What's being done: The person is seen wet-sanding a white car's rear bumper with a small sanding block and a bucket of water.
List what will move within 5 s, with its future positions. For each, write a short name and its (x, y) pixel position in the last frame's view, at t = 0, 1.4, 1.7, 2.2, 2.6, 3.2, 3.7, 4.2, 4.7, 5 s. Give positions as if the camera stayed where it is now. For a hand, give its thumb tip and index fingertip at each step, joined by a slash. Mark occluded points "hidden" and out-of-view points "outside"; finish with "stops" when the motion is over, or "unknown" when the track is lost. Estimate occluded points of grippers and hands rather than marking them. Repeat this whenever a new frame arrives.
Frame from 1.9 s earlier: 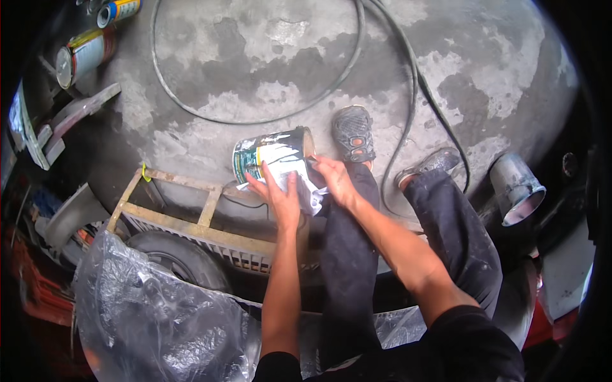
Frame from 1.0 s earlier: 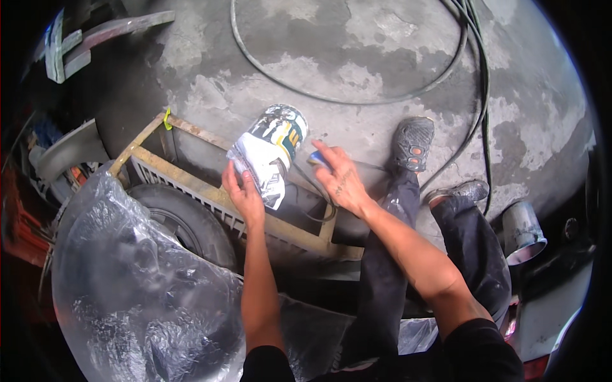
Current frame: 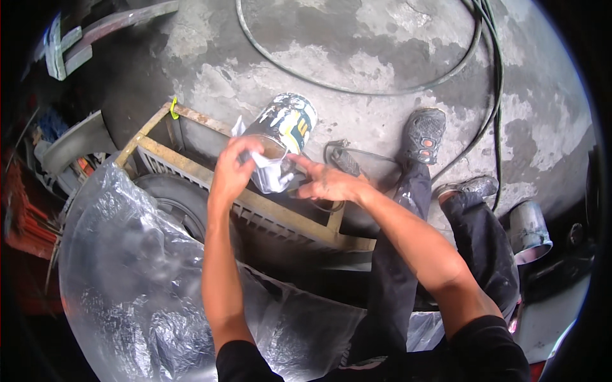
paint-splattered green tin can: (282, 127) (270, 136) (284, 115) (288, 114) (302, 111) (480, 138) (489, 181) (482, 184) stops
crumpled printed paper sheet: (271, 172) (244, 183) (267, 149) (266, 142) (289, 141) (471, 166) (481, 201) (476, 208) stops
blue sanding block with sandpaper: (297, 180) (265, 213) (310, 155) (283, 161) (317, 148) (463, 216) (464, 226) (466, 242) (507, 281) (530, 270)
left hand: (251, 158)/(257, 149) (259, 207)/(245, 192) (280, 172)/(261, 159) (246, 147)/(239, 143) (252, 139)/(247, 136) (444, 147)/(437, 114) (478, 193)/(482, 169) (483, 265)/(502, 239) (461, 352)/(458, 338) (549, 244)/(541, 248)
right hand: (302, 190)/(293, 152) (258, 217)/(259, 204) (315, 147)/(310, 145) (281, 169)/(290, 137) (316, 152)/(313, 129) (466, 221)/(474, 189) (471, 230)/(470, 213) (470, 244)/(469, 233) (512, 281)/(512, 267) (532, 272)/(536, 256)

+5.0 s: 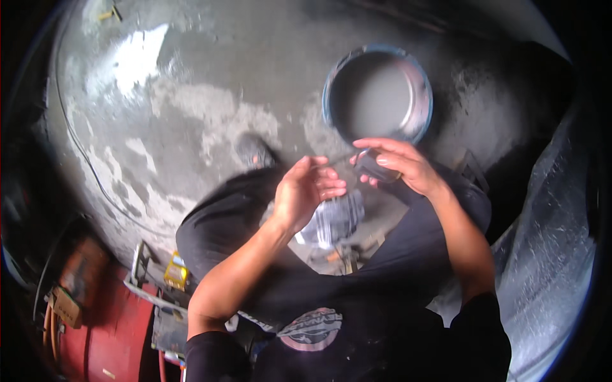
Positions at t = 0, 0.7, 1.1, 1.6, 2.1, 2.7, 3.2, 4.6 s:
blue sanding block with sandpaper: (376, 166) (469, 109) (370, 111) (393, 97) (415, 82) (420, 39) (417, 28) (411, 32)
left hand: (305, 155)/(325, 159) (390, 201)/(383, 190) (385, 265)/(388, 260) (300, 238)/(307, 231) (345, 220)/(369, 206) (356, 205)/(387, 179) (366, 198)/(406, 168) (358, 215)/(388, 177)
right hand: (380, 158)/(357, 143) (478, 117)/(480, 81) (357, 128)/(379, 82) (387, 99)/(396, 86) (405, 86)/(423, 74) (418, 50)/(430, 38) (415, 42)/(414, 32) (412, 43)/(416, 35)

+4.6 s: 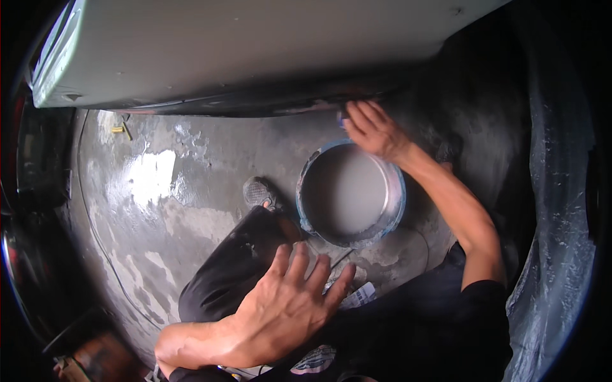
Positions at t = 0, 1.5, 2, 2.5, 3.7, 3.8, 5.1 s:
blue sanding block with sandpaper: (345, 118) (294, 126) (238, 131) (261, 126) (308, 161) (328, 173) (364, 206)
left hand: (329, 305)/(348, 264) (324, 314)/(358, 277) (315, 325)/(351, 291) (309, 318)/(337, 283) (229, 182)/(208, 155) (210, 159)/(181, 137) (203, 81)/(180, 94)
right hand: (351, 128)/(350, 119) (303, 134)/(294, 122) (248, 140)/(239, 128) (269, 130)/(255, 124) (293, 161)/(292, 144) (315, 176)/(315, 160) (363, 213)/(365, 199)

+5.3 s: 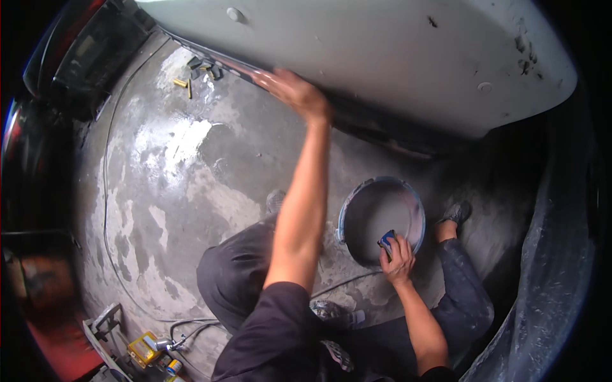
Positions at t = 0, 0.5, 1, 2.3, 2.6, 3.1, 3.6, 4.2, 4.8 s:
blue sanding block with sandpaper: (387, 242) (387, 241) (389, 242) (397, 134) (364, 116) (335, 105) (318, 97) (349, 99) (470, 136)
left hand: (285, 67)/(258, 69) (379, 129)/(345, 118) (341, 90)/(301, 80) (366, 168)/(358, 161) (383, 185)/(371, 175) (369, 190)/(367, 181) (368, 190)/(365, 180) (366, 186)/(359, 183) (362, 181)/(352, 180)
right hand: (382, 247)/(389, 235) (385, 245)/(390, 235) (385, 248)/(390, 236) (407, 151)/(406, 137) (374, 121)/(371, 112) (347, 113)/(348, 106) (333, 106)/(334, 96) (363, 119)/(367, 113) (446, 137)/(461, 139)

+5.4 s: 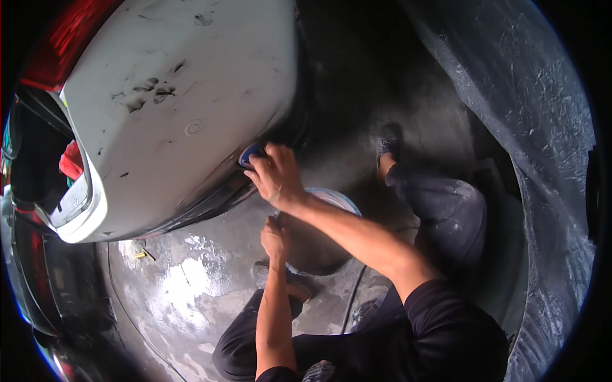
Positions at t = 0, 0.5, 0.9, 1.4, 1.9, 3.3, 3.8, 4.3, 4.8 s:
blue sanding block with sandpaper: (252, 156) (293, 111) (290, 119) (261, 141) (233, 177) (231, 174) (286, 118) (278, 128) (302, 72)
left hand: (281, 215)/(275, 221) (281, 216)/(274, 222) (282, 216)/(275, 219) (285, 215)/(278, 218) (288, 215)/(281, 216) (288, 212)/(285, 211) (284, 213)/(279, 217) (280, 216)/(274, 222) (280, 218)/(273, 224)
right hand: (251, 162)/(258, 148) (278, 128)/(286, 118) (280, 136)/(284, 127) (262, 157)/(257, 145) (241, 183)/(237, 180) (237, 174)/(232, 174) (279, 138)/(279, 126) (276, 135)/(281, 124) (295, 81)/(300, 73)

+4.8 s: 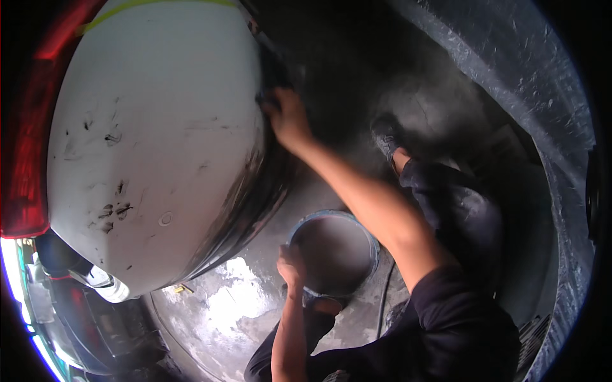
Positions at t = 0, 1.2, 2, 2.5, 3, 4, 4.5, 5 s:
blue sanding block with sandpaper: (267, 99) (262, 84) (263, 59) (259, 42) (267, 93) (262, 64) (268, 103) (257, 48)
right hand: (262, 112)/(265, 101) (264, 102)/(260, 87) (261, 66)/(263, 57) (254, 49)/(259, 44) (267, 114)/(267, 101) (257, 64)/(267, 69) (257, 100)/(266, 101) (249, 51)/(259, 53)

